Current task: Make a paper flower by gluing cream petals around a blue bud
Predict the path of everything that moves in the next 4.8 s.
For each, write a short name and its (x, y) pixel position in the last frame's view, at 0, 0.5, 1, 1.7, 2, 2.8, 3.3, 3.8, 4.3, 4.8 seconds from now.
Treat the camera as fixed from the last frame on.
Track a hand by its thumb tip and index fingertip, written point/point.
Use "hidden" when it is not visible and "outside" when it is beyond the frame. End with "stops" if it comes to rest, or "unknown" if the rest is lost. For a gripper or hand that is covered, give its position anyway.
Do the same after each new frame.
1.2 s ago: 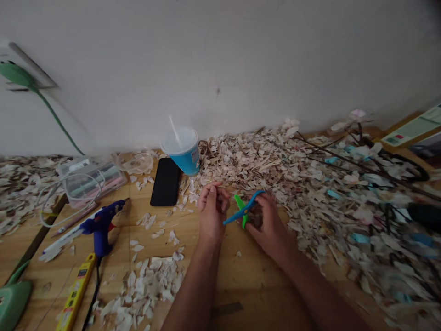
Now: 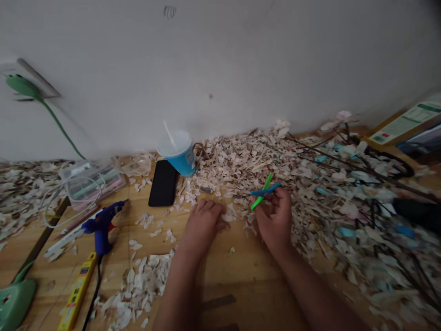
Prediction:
blue and green scissors: (263, 193) (256, 194) (235, 199) (236, 199) (235, 200) (238, 201) stops
cream paper petal: (228, 214) (233, 195) (220, 190) stops
left hand: (228, 225)/(226, 216) (235, 197)/(230, 199) (223, 189)/(219, 190) (226, 192)/(222, 189) (226, 192)/(221, 192) (228, 194)/(224, 189) (227, 194)/(223, 189) (227, 192)/(225, 192) stops
right hand: (253, 200)/(268, 187) (251, 202)/(262, 187) (241, 211)/(241, 196) (242, 211)/(241, 201) (241, 213)/(240, 205) (243, 213)/(242, 206) (244, 213)/(243, 207) (247, 212)/(244, 206) (246, 214)/(243, 208) (245, 214)/(244, 212)

